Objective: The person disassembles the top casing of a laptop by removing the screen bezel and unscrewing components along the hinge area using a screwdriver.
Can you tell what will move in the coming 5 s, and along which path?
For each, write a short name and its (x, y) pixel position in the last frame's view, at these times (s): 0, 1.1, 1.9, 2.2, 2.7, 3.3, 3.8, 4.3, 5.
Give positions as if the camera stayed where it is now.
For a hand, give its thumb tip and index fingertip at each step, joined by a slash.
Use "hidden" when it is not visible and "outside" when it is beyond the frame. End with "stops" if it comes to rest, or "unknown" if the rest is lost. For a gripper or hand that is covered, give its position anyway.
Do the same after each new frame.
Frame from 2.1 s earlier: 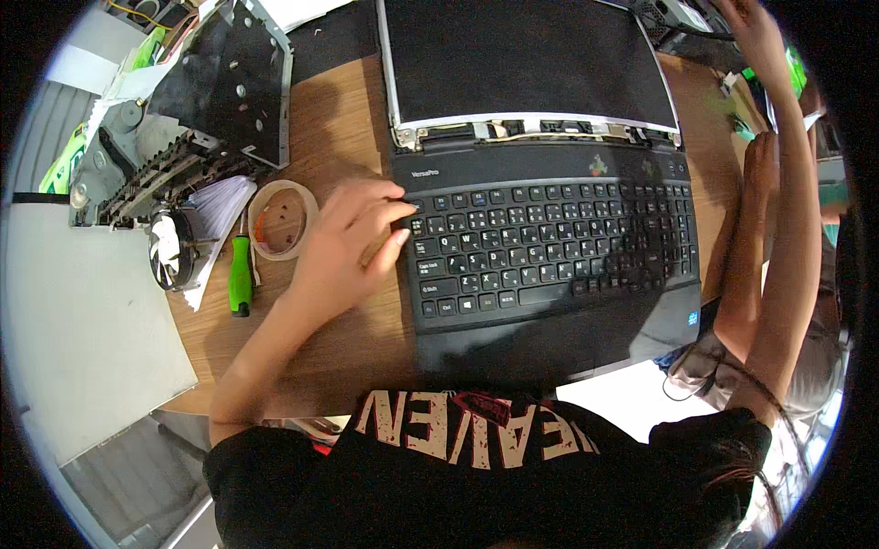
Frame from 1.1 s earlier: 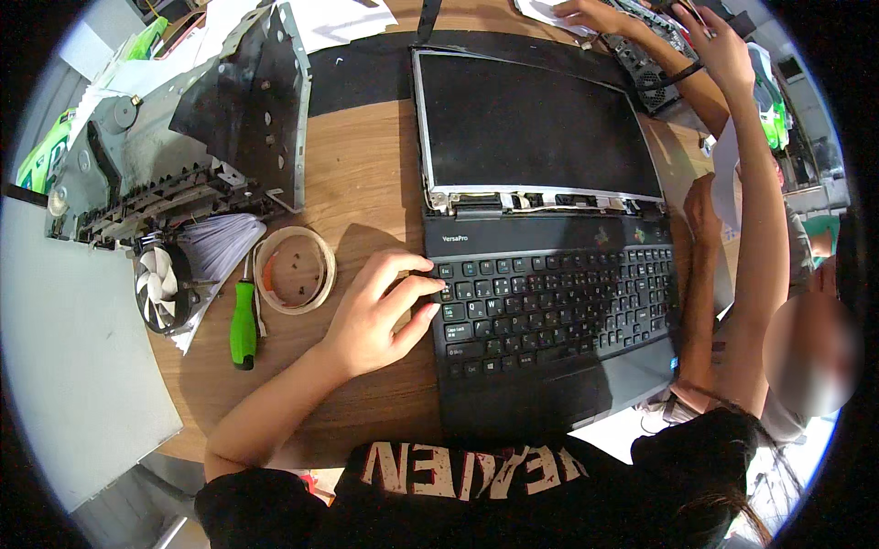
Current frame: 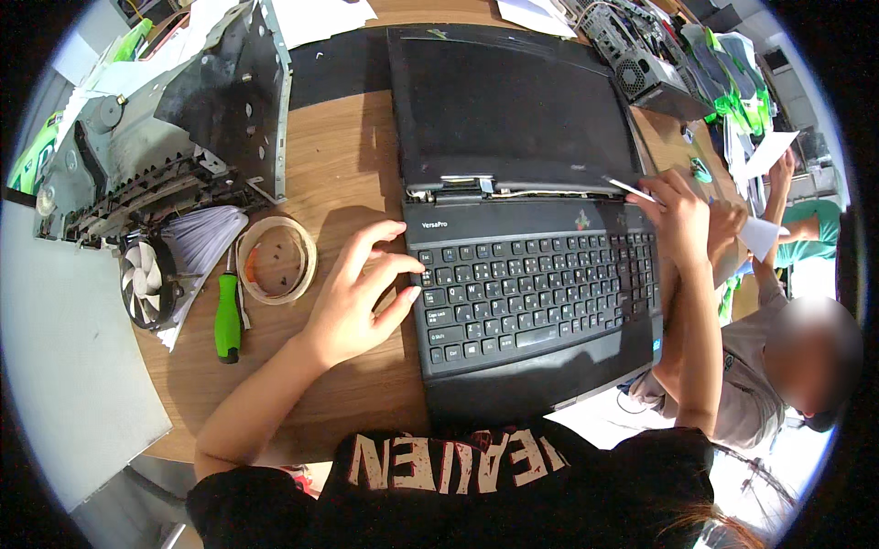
yellow-handled screwdriver: (646, 198) (462, 200) (621, 112) (580, 192) (279, 297) (238, 273) (236, 290) (269, 252) (307, 238)
black laptop screen bezel: (511, 110) (513, 124) (513, 55) (501, 36) (480, 6) (477, 6) (457, 13) outside (537, 126)
left hand: (413, 290)/(414, 269) (395, 293)/(403, 241) (457, 122)/(449, 67) (445, 10)/(428, 12) (473, 25)/(409, 19) (425, 17)/(360, 28) (392, 45)/(343, 56) (444, 31)/(404, 32) (435, 221)/(430, 185)
right hand: (634, 195)/(649, 183) (444, 219)/(430, 189) (566, 115)/(581, 109) (533, 218)/(575, 187) (308, 342)/(281, 274) (226, 270)/(236, 259) (228, 279)/(238, 280) (247, 233)/(270, 224) (293, 199)/(322, 208)

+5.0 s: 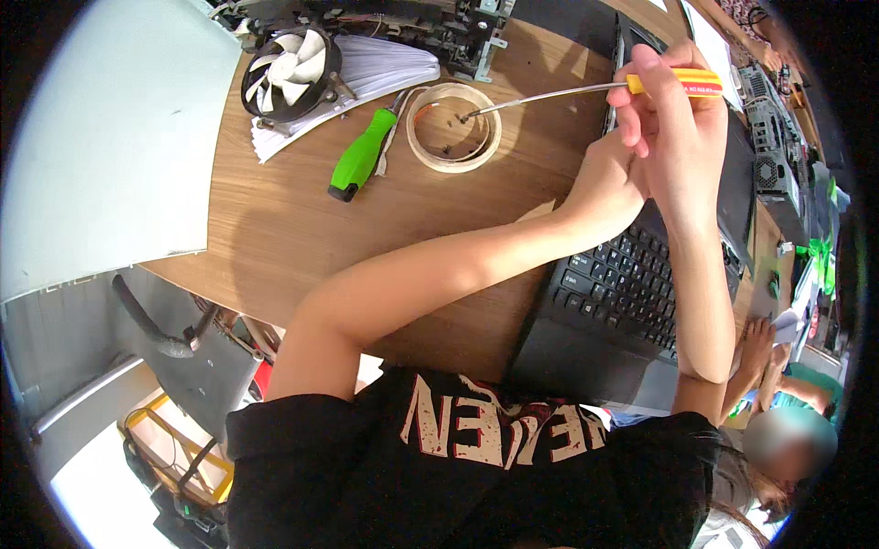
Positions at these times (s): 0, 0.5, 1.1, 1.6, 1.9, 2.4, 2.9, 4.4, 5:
yellow-handled screwdriver: (611, 85) (627, 81) (590, 71) (585, 83) (611, 90) (735, 157) (750, 269) (748, 301) (751, 300)
black laptop screen bezel: (707, 151) (690, 144) stops
small black screw: (463, 119) (485, 93) (454, 90) (466, 98) (496, 97) (602, 94) (677, 208) (686, 289) (678, 274)
left hand: (662, 152)/(662, 128) (446, 144)/(460, 113) (425, 89)/(452, 79) (423, 99)/(453, 80) (442, 85)/(459, 69) (548, 106)/(555, 83) (657, 184)/(661, 181) (695, 278)/(705, 258) (655, 204)/(678, 175)
right hand: (636, 54)/(639, 77) (661, 63)/(658, 79) (623, 50)/(615, 60) (616, 60)/(610, 71) (643, 72)/(636, 79) (786, 174)/(752, 154) (787, 274)/(766, 270) (779, 297)/(760, 298) (780, 299)/(764, 298)

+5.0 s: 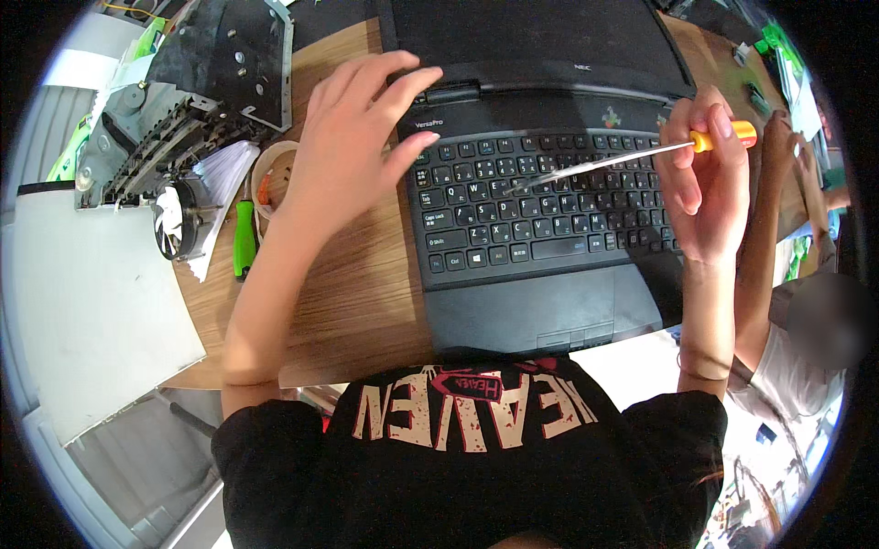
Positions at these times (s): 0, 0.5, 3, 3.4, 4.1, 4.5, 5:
yellow-handled screwdriver: (670, 147) (641, 115) (396, 26) (408, 18) outside outside outside
black laptop screen bezel: (529, 21) outside hidden hidden hidden hidden hidden
small black screw: (507, 192) (514, 137) (360, 87) (366, 82) (372, 56) (379, 52) (395, 40)
left hand: (441, 132)/(441, 79) outside outside unknown
right hand: (722, 111)/(694, 128) (690, 84)/(663, 94) outside outside outside outside outside

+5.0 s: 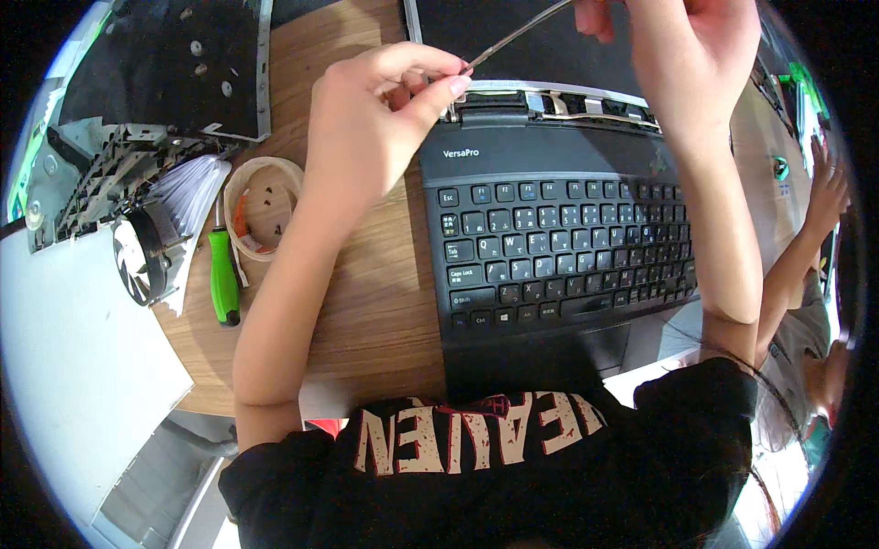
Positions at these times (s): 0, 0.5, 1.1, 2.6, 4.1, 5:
yellow-handled screwdriver: (556, 8) outside outside outside (546, 38) (536, 46)
small black screw: (463, 71) (430, 46) (426, 44) (432, 76) (438, 114) (433, 119)
left hand: (458, 89)/(455, 72) (418, 46)/(432, 28) (409, 54)/(431, 27) (432, 70)/(448, 36) (413, 77)/(402, 44) (410, 83)/(404, 54)

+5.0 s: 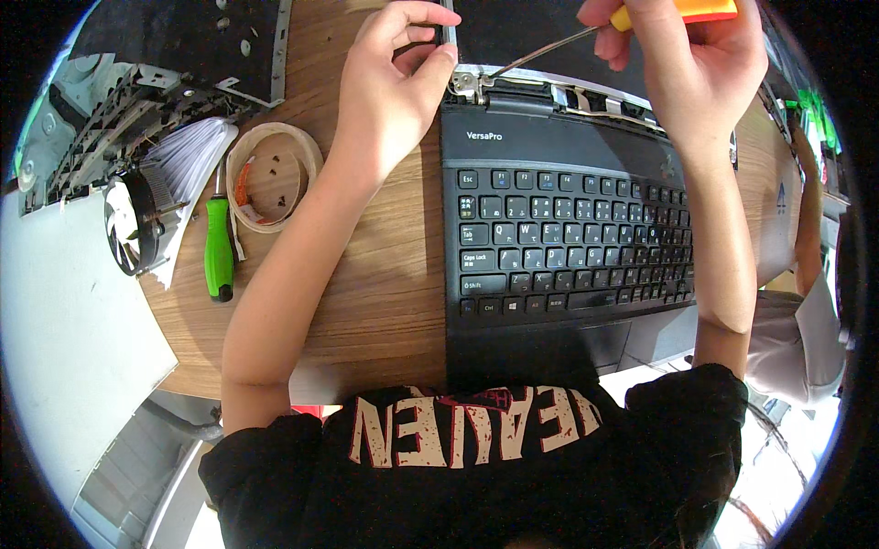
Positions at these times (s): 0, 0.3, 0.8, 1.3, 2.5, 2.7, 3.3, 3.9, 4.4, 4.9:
yellow-handled screwdriver: (597, 27) (593, 31) (591, 29) (587, 30) (557, 21) (552, 20) (552, 17) (560, 20) (543, 16) (552, 19)
small black screw: (488, 80) (487, 81) (488, 84) (490, 87) (519, 78) hidden hidden hidden hidden hidden
left hand: (445, 55)/(443, 26) (446, 58)/(443, 29) (445, 57)/(446, 29) (468, 58)/(473, 36) (495, 67)/(505, 49) (498, 69)/(499, 55) (512, 74)/(512, 53) (519, 70)/(513, 55) (514, 64)/(521, 46) (522, 67)/(536, 37)

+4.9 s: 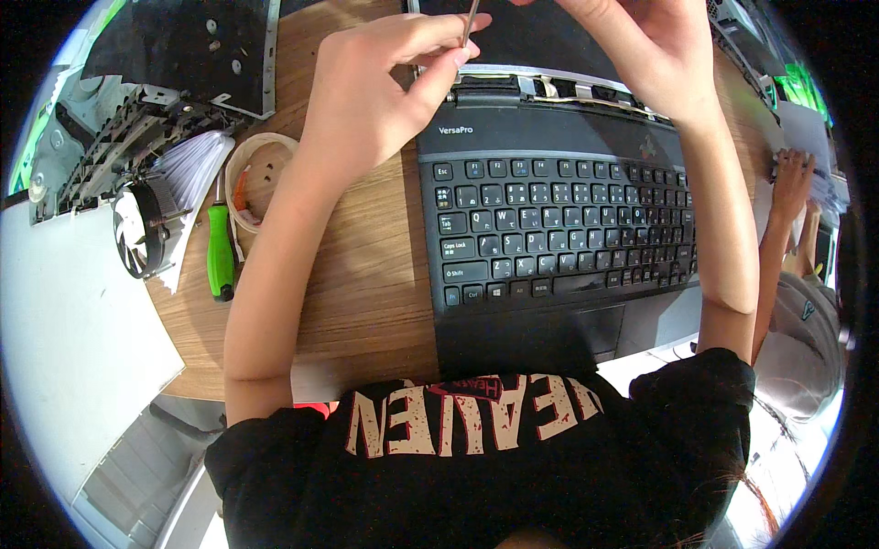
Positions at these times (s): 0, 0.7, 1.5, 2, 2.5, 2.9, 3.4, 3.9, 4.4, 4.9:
yellow-handled screwdriver: (474, 10) (481, 15) (485, 19) (496, 24) (484, 36) (495, 46) (489, 45) (487, 42) (498, 31) (500, 35)
left hand: (466, 59)/(476, 30) (458, 63)/(459, 51) (461, 60)/(457, 46) (470, 65)/(465, 48) (463, 59)/(464, 46) (478, 61)/(480, 50) (464, 54)/(466, 46) (466, 58)/(464, 57) (453, 56)/(457, 56) outside
right hand: outside outside outside (518, 6)/outside outside outside outside outside outside outside

